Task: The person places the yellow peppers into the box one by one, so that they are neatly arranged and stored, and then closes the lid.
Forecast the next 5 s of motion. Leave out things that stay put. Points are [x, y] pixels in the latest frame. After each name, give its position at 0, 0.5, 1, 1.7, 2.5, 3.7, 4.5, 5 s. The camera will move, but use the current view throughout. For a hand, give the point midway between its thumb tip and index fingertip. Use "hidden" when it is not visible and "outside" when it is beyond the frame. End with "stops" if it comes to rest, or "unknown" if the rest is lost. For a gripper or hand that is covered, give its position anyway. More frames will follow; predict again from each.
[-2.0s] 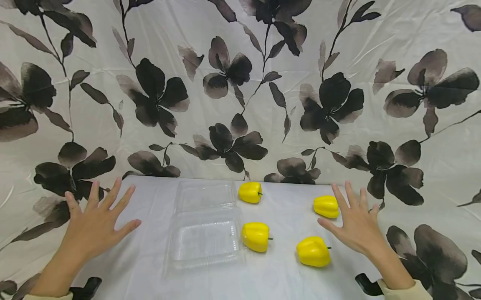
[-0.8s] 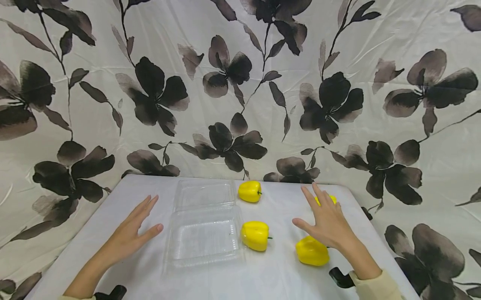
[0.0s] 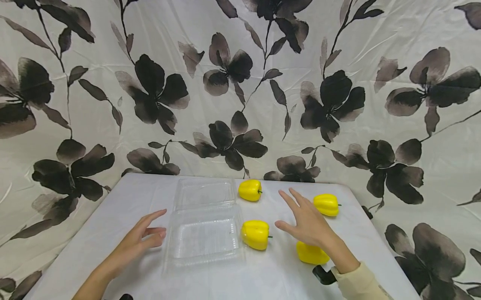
yellow bell pepper: [256, 235] [256, 235] [256, 235] [256, 235] [254, 234] [258, 223] [248, 215] [231, 216]
left hand: [161, 220] [165, 229] [168, 235] [167, 240] stops
right hand: [271, 205] [263, 210] [255, 217] [247, 224] [245, 233] [252, 223] [243, 217] [228, 217]

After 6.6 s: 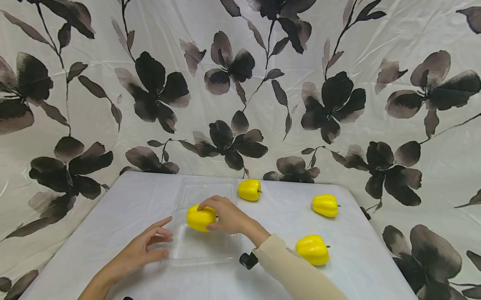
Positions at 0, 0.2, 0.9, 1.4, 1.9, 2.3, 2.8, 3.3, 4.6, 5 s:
yellow bell pepper: [201, 218] [199, 219] [194, 221] [193, 222] stops
right hand: [197, 217] [195, 218] [190, 220] [189, 222] [188, 224] [187, 225] [186, 225] [186, 224] [204, 211] [224, 198]

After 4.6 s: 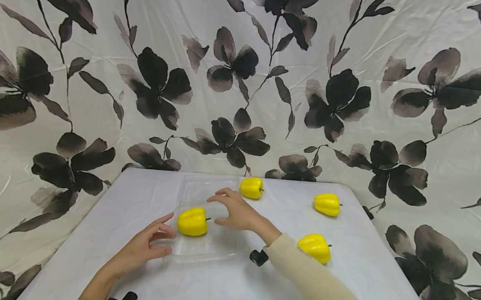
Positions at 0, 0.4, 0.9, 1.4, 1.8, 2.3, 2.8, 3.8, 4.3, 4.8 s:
yellow bell pepper: [252, 188] [252, 188] [252, 188] [251, 188] [251, 188] [251, 188] [251, 189] [253, 185] [247, 190] [240, 200]
right hand: [205, 210] [225, 196] [240, 186] [244, 187] [244, 188] [244, 188] [246, 189] [248, 186] [242, 192] [236, 203]

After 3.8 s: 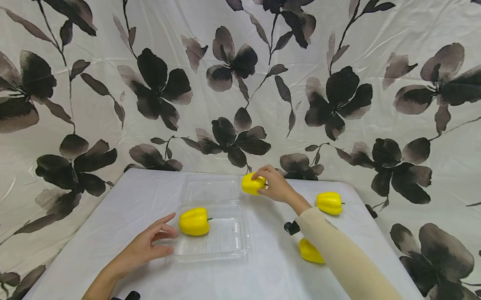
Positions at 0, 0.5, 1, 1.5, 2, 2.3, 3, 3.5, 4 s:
yellow bell pepper: [253, 184] [247, 190] [240, 199] [232, 211] [221, 226] [214, 231] [203, 239] [198, 241] [194, 243]
right hand: [249, 185] [242, 192] [237, 202] [229, 214] [218, 227] [212, 232] [201, 240] [196, 241] [192, 243]

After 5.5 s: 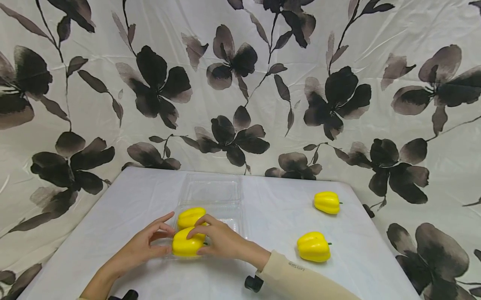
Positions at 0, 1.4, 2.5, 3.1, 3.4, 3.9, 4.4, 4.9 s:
right hand: [187, 244] [185, 245] [203, 236] [241, 231] [263, 231] [291, 234] [300, 240] [303, 244]

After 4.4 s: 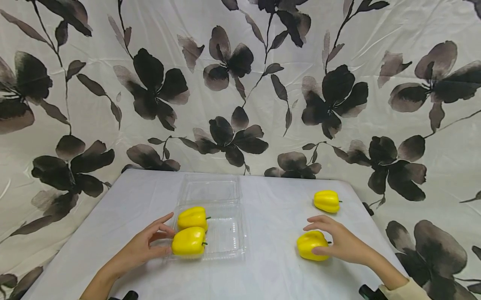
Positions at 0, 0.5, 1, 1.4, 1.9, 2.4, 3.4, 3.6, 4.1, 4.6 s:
yellow bell pepper: [313, 246] [313, 246] [313, 246] [313, 246] [313, 245] [303, 238] [265, 217] [259, 214] [244, 213] [229, 216]
right hand: [299, 239] [302, 243] [304, 247] [304, 247] [304, 246] [294, 239] [257, 218] [251, 215] [237, 215] [221, 217]

